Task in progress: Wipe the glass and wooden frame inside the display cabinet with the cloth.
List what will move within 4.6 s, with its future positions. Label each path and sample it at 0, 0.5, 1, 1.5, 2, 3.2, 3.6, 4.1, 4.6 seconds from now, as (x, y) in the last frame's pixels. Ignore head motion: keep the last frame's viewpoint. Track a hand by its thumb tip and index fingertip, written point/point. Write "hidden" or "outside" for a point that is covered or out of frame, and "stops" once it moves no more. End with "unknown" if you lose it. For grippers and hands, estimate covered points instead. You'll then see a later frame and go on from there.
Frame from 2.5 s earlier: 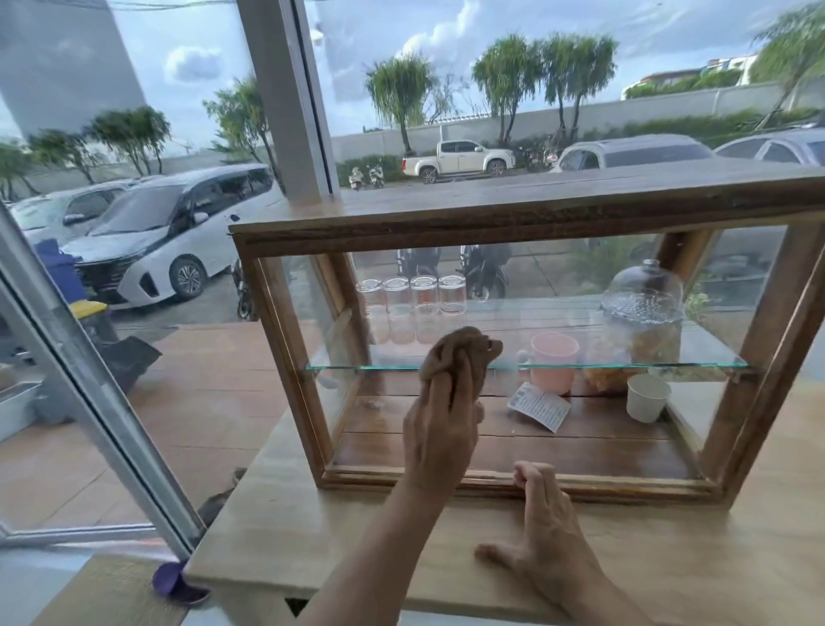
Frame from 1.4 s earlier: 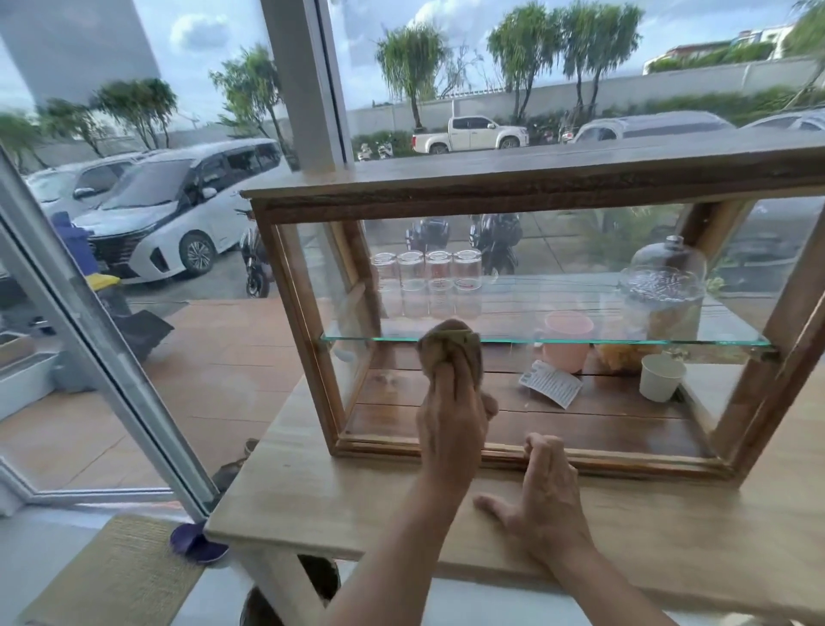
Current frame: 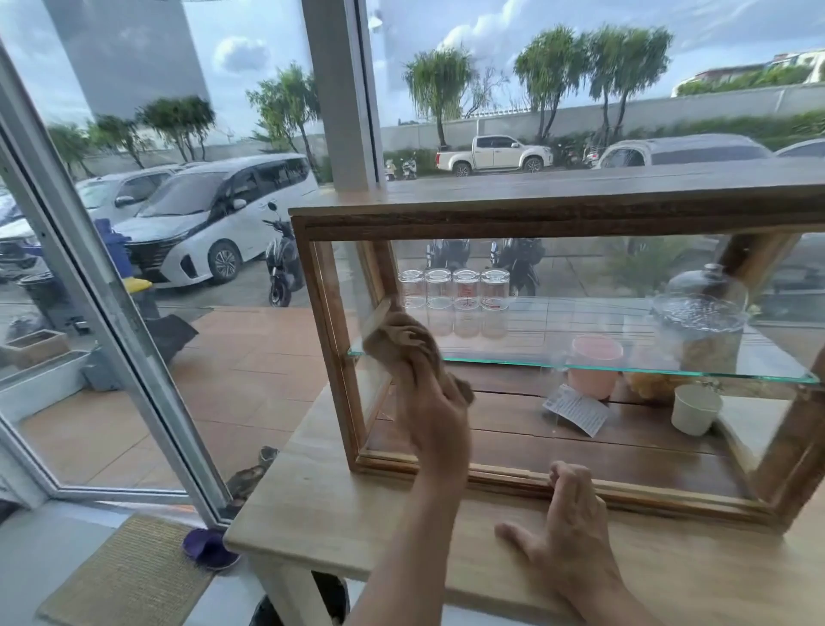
brown cloth: (406, 348) (472, 330) (369, 296) (431, 364) (495, 422) (515, 423) (470, 455) (507, 467) (351, 460)
left hand: (435, 373)/(418, 345) (484, 364)/(470, 315) (376, 317)/(352, 282) (441, 392)/(438, 356) (502, 441)/(531, 435) (513, 431)/(542, 424) (471, 468)/(494, 454) (503, 484)/(526, 473) (368, 460)/(356, 458)

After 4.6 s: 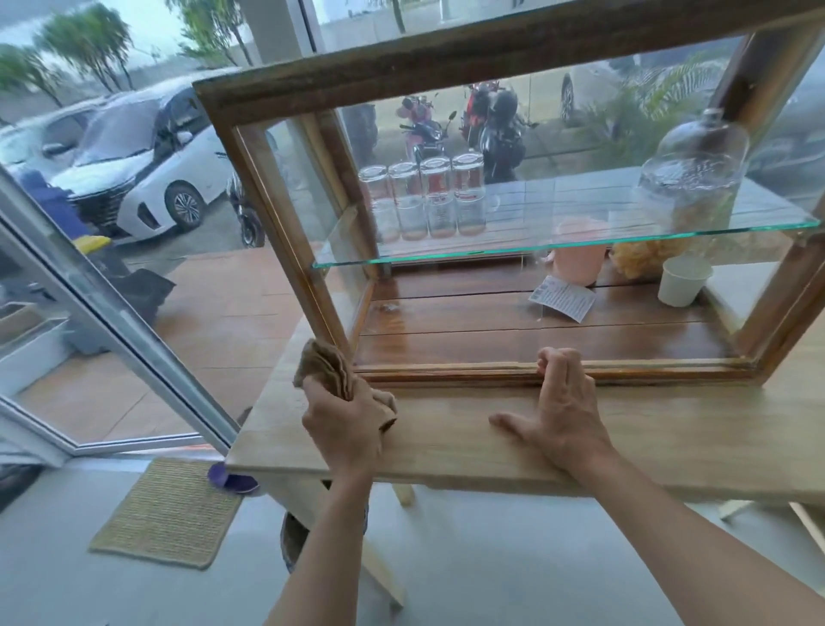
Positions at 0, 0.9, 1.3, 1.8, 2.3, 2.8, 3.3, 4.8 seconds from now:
brown cloth: (335, 376) (402, 358) (415, 356) (385, 343) (382, 361) (515, 334) (534, 280) (406, 339)
left hand: (353, 373)/(340, 373) (409, 354)/(381, 344) (424, 352)/(394, 335) (391, 347)/(363, 338) (388, 361)/(359, 359) (505, 356)/(499, 338) (519, 312)/(515, 286) (426, 354)/(408, 336)

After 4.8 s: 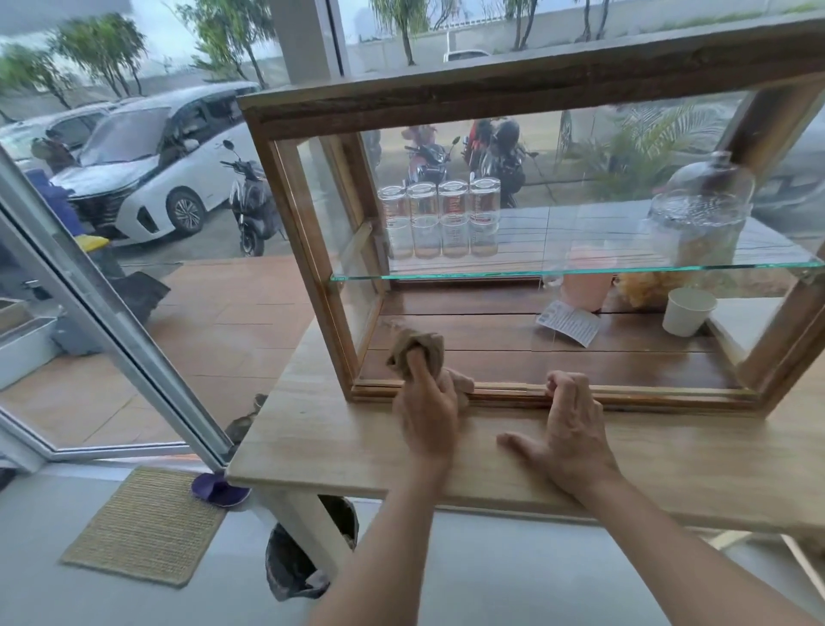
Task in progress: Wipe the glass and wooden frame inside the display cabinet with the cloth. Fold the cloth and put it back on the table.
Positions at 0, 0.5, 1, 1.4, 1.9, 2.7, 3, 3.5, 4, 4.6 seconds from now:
brown cloth: (419, 355) (444, 356) (540, 277) (550, 317) (556, 298) (362, 302) (484, 320) (563, 342) (624, 381) outside
left hand: (437, 371)/(422, 352) (465, 357)/(440, 341) (546, 300)/(540, 274) (555, 349)/(554, 323) (563, 333)/(561, 302) (369, 300)/(348, 283) (500, 338)/(486, 310) (571, 363)/(572, 338) (633, 396)/(630, 377) outside
right hand: (499, 443)/(545, 378) (501, 444)/(544, 378) (502, 444)/(543, 381) (504, 442)/(544, 378) (501, 446)/(542, 381) (499, 452)/(543, 386) (501, 449)/(544, 381) (640, 389)/(675, 342) (685, 393)/(726, 316) outside/(814, 420)

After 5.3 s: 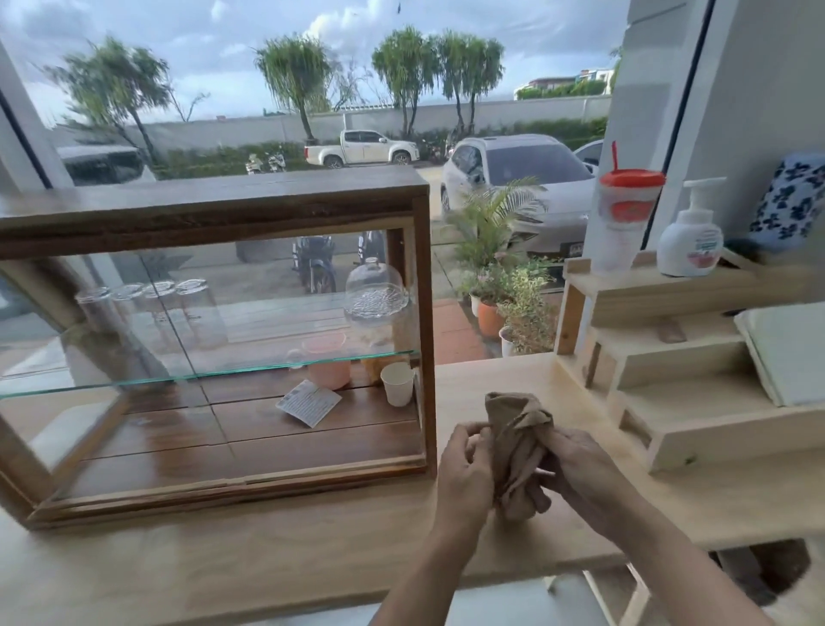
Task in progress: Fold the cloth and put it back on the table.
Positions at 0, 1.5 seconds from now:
brown cloth: (517, 449) (497, 428)
left hand: (491, 428)/(497, 432) (505, 438)/(483, 402)
right hand: (531, 415)/(515, 453) (513, 437)/(513, 405)

